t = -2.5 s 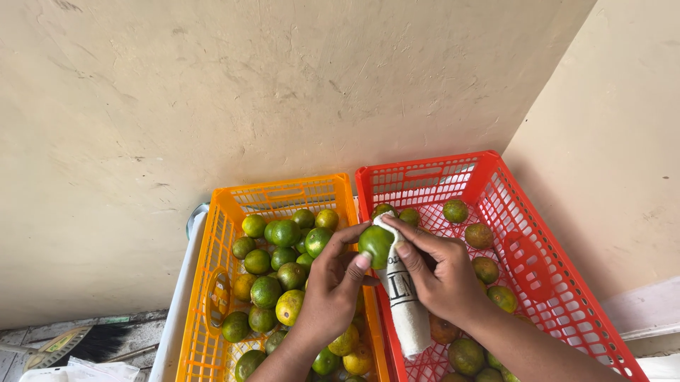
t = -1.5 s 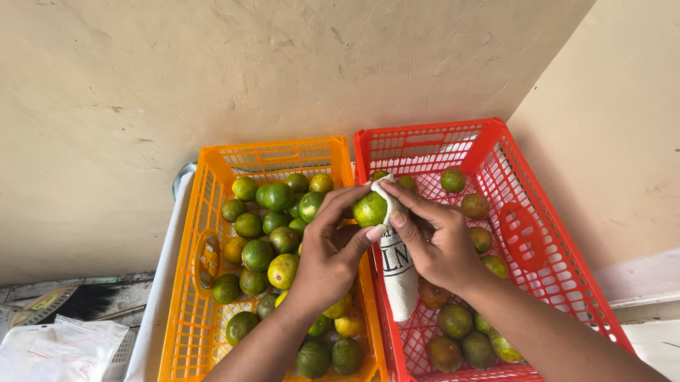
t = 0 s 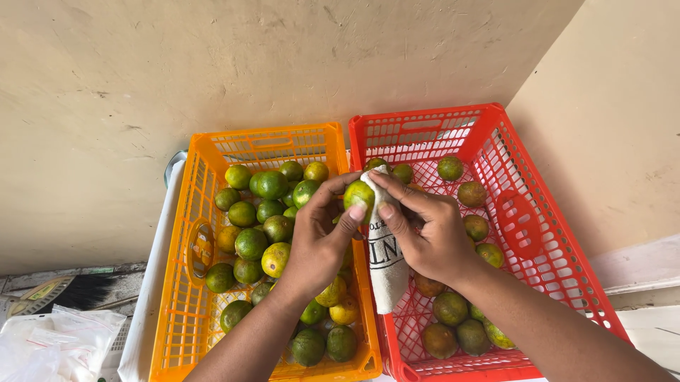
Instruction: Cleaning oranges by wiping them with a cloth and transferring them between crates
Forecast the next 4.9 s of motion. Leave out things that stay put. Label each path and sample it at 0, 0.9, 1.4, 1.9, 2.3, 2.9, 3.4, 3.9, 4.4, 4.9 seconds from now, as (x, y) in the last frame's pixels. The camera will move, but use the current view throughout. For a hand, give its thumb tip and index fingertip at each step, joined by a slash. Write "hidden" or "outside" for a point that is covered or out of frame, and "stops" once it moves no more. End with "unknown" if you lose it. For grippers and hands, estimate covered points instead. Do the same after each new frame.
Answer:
white cloth with printed lettering: (386, 248) (382, 242) (386, 243) (381, 245) (381, 245) (381, 241) (396, 247) (391, 251) (381, 233) (383, 224)
left hand: (362, 203)/(362, 172) (345, 194)/(351, 178) (355, 200)/(353, 171) (355, 199)/(359, 170) (341, 194)/(349, 173) (347, 199)/(347, 176) (372, 215)/(370, 181) (372, 213)/(365, 186) (348, 194)/(356, 173) (353, 198)/(356, 174)
right hand: (387, 206)/(372, 175) (377, 213)/(361, 181) (388, 209)/(374, 176) (380, 215)/(367, 186) (377, 208)/(363, 172) (380, 209)/(368, 172) (396, 198)/(376, 169) (390, 202)/(371, 176) (378, 219)/(358, 188) (371, 238)/(351, 186)

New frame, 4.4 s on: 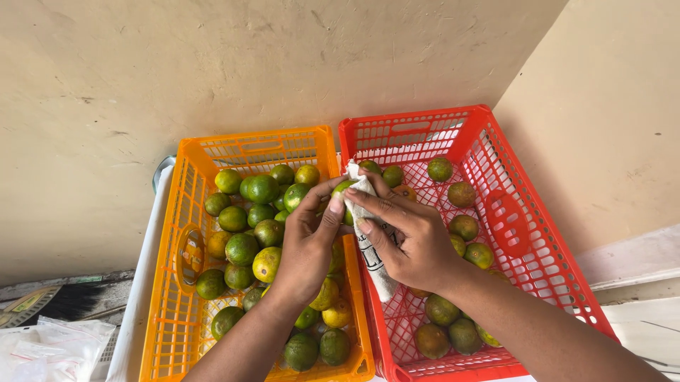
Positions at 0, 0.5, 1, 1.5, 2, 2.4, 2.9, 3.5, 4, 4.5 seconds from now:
green orange: (344, 199) (338, 208) (339, 212) (354, 215) (336, 200) (326, 190) (342, 192) (345, 192) (352, 204) (346, 193)
white cloth with printed lettering: (371, 236) (373, 226) (387, 216) (385, 216) (366, 212) (351, 199) (374, 219) (378, 228) stops
left hand: (338, 198)/(346, 177) (343, 201)/(346, 177) (326, 201)/(332, 184) (335, 198)/(359, 193) (309, 197)/(344, 198) (309, 198)/(323, 190) (345, 203)/(332, 176) (343, 203)/(336, 168) (324, 192)/(348, 174) (340, 204)/(337, 170)
right hand: (367, 222)/(348, 192) (362, 241)/(341, 189) (377, 210)/(365, 188) (375, 206)/(357, 186) (365, 216)/(346, 189) (361, 222)/(338, 197) (373, 205)/(351, 178) (377, 206)/(357, 173) (377, 207)/(359, 175) (381, 202)/(360, 170)

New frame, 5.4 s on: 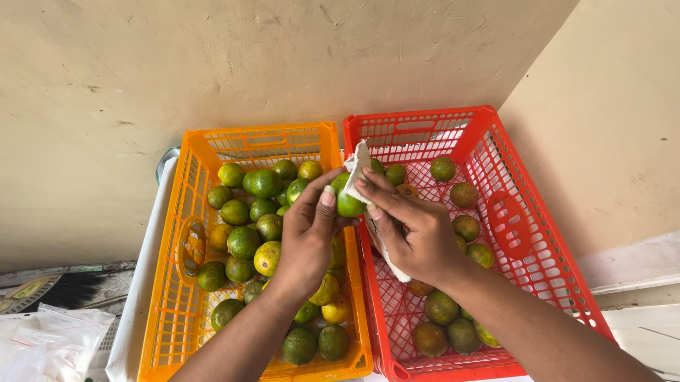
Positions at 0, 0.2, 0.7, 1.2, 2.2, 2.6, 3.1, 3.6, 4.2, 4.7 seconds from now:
green orange: (347, 195) (345, 191) (343, 192) (347, 187) (367, 202) (357, 194) (349, 187) (304, 194) stops
white cloth with printed lettering: (369, 207) (364, 198) (367, 206) (374, 211) (389, 235) (394, 224) (399, 225) (408, 200) (449, 213) (447, 213)
left hand: (328, 193)/(340, 170) (324, 186)/(336, 172) (331, 190)/(340, 168) (330, 188)/(342, 163) (364, 217)/(360, 169) (343, 198)/(346, 165) (335, 193)/(330, 168) (327, 215)/(313, 195) (295, 213)/(277, 196) (262, 201)/(244, 179)
right hand: (380, 207)/(358, 182) (374, 211)/(353, 186) (385, 210)/(359, 184) (379, 206)/(364, 175) (395, 193)/(372, 172) (394, 191)/(370, 176) (405, 186)/(379, 181) (422, 165)/(404, 158) (459, 159)/(449, 148) (467, 173)/(451, 147)

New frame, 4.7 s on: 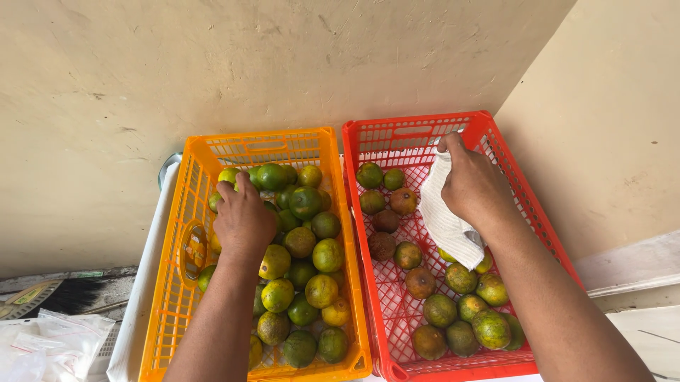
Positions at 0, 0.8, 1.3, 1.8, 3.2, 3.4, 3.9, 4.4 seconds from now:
white cloth with printed lettering: (443, 215) (428, 192) (428, 201) (431, 202) (429, 203) (445, 195) (417, 217) (389, 223)
yellow-green orange: (449, 251) (449, 251) (449, 251) (449, 251) (451, 251) (438, 246) (393, 228) (368, 208)
left hand: (261, 205)/(244, 183) (318, 197)/(300, 185) (324, 198)/(304, 186) (325, 203)/(308, 188) (323, 207)/(307, 189) (321, 205)/(305, 188) (366, 211)/(356, 185) (381, 226)/(370, 186)
right hand: (462, 176)/(447, 151) (403, 212)/(387, 211) (406, 213)/(400, 203) (407, 214)/(398, 205) (443, 248)/(437, 225) (460, 257)/(447, 227) (399, 237)/(403, 221) (383, 201)/(375, 178)

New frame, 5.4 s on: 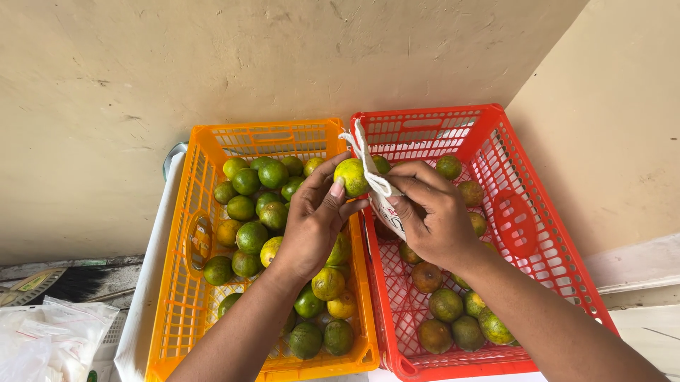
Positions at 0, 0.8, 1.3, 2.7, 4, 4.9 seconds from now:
white cloth with printed lettering: (379, 189) (366, 197) (384, 223) (384, 219) (384, 225) (393, 232)
yellow-green orange: (353, 177) (353, 174) (357, 185) (359, 189) (358, 194) (366, 190)
left hand: (342, 181)/(350, 153) (351, 192)/(356, 168) (345, 188)/(353, 167) (354, 196)/(353, 172) (350, 192)/(358, 179) (366, 203)/(348, 177)
right hand: (390, 190)/(379, 186) (377, 215)/(366, 167) (384, 209)/(378, 172) (382, 206)/(364, 179) (382, 206)/(369, 176) (392, 202)/(376, 176)

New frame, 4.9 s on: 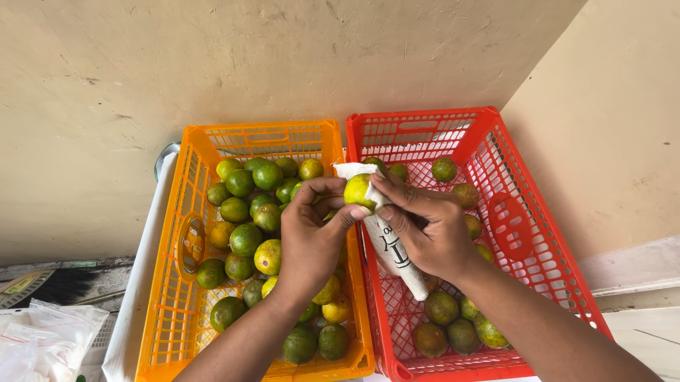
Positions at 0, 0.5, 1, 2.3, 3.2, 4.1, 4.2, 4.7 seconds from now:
white cloth with printed lettering: (389, 236) (388, 241) (388, 238) (393, 243) (394, 244) (387, 237) (379, 215) (376, 223)
left hand: (361, 206)/(343, 179) (356, 200)/(348, 174) (352, 197)/(353, 176) (370, 205)/(364, 177) (368, 208)/(364, 173) (365, 204)/(359, 181) (342, 190)/(350, 183) (343, 190)/(349, 176)
right hand: (388, 205)/(372, 179) (388, 206)/(373, 174) (384, 205)/(367, 177) (400, 194)/(379, 166) (396, 198)/(380, 171) (389, 203)/(375, 174) (384, 212)/(371, 187) (374, 211)/(355, 181)

